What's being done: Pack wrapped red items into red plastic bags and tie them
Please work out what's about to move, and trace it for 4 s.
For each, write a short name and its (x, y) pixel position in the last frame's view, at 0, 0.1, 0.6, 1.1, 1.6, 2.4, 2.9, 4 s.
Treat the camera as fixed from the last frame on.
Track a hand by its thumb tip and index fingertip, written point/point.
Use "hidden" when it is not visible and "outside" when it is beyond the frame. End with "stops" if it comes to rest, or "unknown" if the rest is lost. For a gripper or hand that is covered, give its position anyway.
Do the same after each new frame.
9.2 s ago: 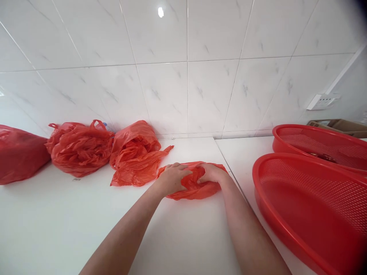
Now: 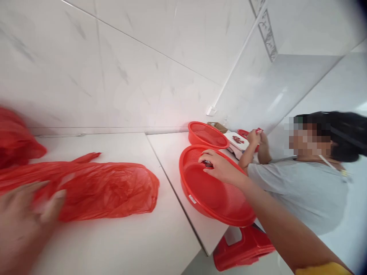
red plastic bag: hidden (117, 189) (113, 198) (124, 194) (116, 172) (117, 184) (116, 172) (113, 188)
bunch of red wrapped snacks: (208, 163) (207, 167) (115, 199) (120, 198) (116, 199) (108, 201) (114, 192) hidden
right hand: (210, 168)/(202, 165) (208, 171)/(195, 166) (124, 211)/(106, 200) (156, 198)/(166, 184) (172, 128)/(172, 133) (143, 204)/(160, 171) (146, 160)/(146, 152) (136, 167)/(129, 168)

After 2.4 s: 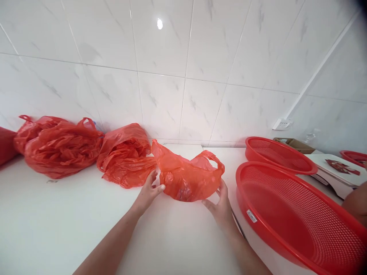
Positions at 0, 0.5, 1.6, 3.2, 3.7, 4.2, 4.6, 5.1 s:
red plastic bag: (188, 177) (187, 169) (183, 180) (193, 185) (191, 188) (191, 190) (190, 190) (193, 188)
left hand: (165, 185)/(159, 170) (169, 161)/(168, 159) (170, 169)/(171, 170) (192, 184)/(183, 164) (180, 174)/(182, 178) (181, 174)/(180, 179) (183, 177)/(182, 180) (183, 180)/(188, 179)
right hand: (204, 198)/(217, 177) (207, 165)/(206, 159) (199, 170)/(193, 169) (193, 171)/(198, 178) (194, 176)/(193, 173) (197, 171)/(195, 176) (191, 179)/(190, 175) (195, 176)/(193, 170)

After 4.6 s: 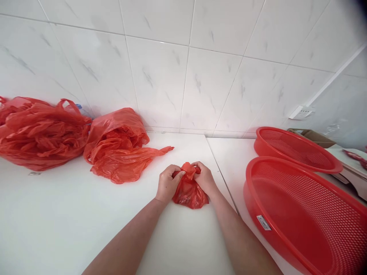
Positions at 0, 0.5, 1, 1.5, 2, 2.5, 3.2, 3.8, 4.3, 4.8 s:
red plastic bag: (190, 188) (193, 186) (188, 181) (185, 183) (177, 199) hidden hidden hidden hidden hidden
red plastic bag: (123, 164) (123, 164) (123, 164) (123, 164) (123, 164) (123, 164) (123, 164) (181, 165) (178, 164) (180, 160)
left hand: (183, 173)/(182, 176) (182, 177)/(188, 175) (164, 179)/(166, 181) (159, 185)/(153, 174) (168, 205)/(174, 187) unknown
right hand: (192, 175)/(191, 169) (197, 171)/(195, 164) (212, 163)/(214, 159) (211, 160)/(209, 158) (179, 182)/(180, 172) (181, 180)/(181, 178) (175, 184)/(174, 183) (185, 171)/(184, 170) (204, 162)/(204, 164) (194, 166)/(200, 164)

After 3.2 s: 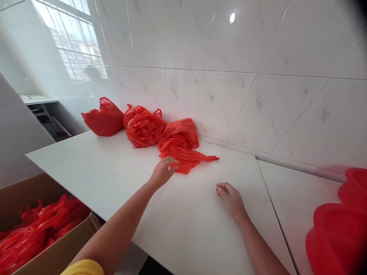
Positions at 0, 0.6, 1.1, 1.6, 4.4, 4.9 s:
red plastic bag: (185, 159) (230, 172) (225, 171) (229, 168) hidden (226, 200)
left hand: (175, 166)/(178, 163) (226, 172)/(226, 175) (210, 170)/(206, 157) (217, 172)/(215, 169) unknown
right hand: (219, 188)/(217, 187) (232, 179)/(230, 179) (253, 179)/(253, 182) (243, 179)/(249, 180) unknown

